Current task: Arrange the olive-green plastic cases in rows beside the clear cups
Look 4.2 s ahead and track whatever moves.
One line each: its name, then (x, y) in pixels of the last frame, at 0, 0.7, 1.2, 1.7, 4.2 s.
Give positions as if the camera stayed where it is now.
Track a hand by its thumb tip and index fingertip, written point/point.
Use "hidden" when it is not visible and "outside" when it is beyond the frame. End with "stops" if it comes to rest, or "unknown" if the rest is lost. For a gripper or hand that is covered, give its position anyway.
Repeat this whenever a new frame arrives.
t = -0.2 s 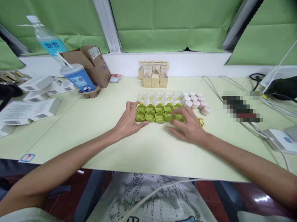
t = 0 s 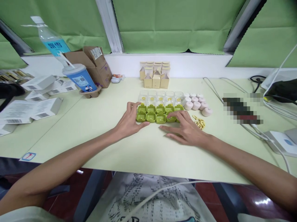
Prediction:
left hand: (149, 123)/(142, 104) (148, 121)/(142, 103) (137, 104)/(133, 99) (137, 107)/(135, 101) (139, 114)/(139, 115)
right hand: (166, 135)/(161, 128) (167, 133)/(161, 123) (190, 108)/(188, 110) (189, 122)/(193, 115) (199, 120)/(196, 125)

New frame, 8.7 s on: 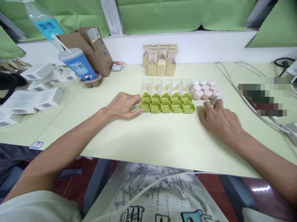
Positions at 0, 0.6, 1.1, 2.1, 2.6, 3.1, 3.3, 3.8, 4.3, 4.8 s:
left hand: (143, 110)/(136, 106) (140, 99)/(143, 98) (144, 101)/(146, 101) (145, 101)/(146, 100) (145, 102)/(146, 103) (145, 102)/(147, 102) (146, 101)/(146, 102) (147, 102)/(147, 102) (152, 101)/(153, 98) (150, 102)/(154, 103)
right hand: (203, 108)/(206, 109) (205, 103)/(207, 101) (203, 102)/(202, 104) (197, 105)/(191, 107) (202, 102)/(199, 104) (191, 103)/(185, 99) (183, 101)/(177, 98) (179, 102)/(175, 105) (192, 104)/(182, 101) (191, 103)/(178, 99)

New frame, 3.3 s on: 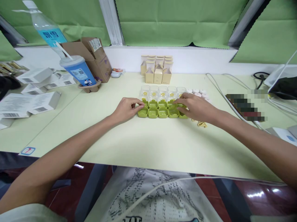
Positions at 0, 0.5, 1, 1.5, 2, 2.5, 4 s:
olive-green plastic case: (143, 113) (143, 113) (143, 113) (143, 113) (143, 113) (144, 114) (142, 125)
olive-green plastic case: (183, 115) (185, 118) (186, 117) (185, 115) (185, 116) (186, 116) (189, 127)
olive-green plastic case: (145, 104) (145, 104) (144, 105) hidden hidden hidden (143, 115)
olive-green plastic case: hidden hidden hidden (181, 107) (184, 108) (184, 107) (186, 116)
left hand: (144, 107)/(144, 107) (145, 107)/(145, 108) (150, 107)/(151, 104) (148, 108)/(152, 109) (148, 107)/(152, 109) (147, 109)/(153, 109) (142, 114)/(149, 110)
right hand: (178, 107)/(173, 104) (175, 108)/(172, 110) (187, 110)/(178, 107) (186, 109)/(174, 105) (184, 111)/(181, 111) (185, 110)/(178, 105) (201, 109)/(184, 105)

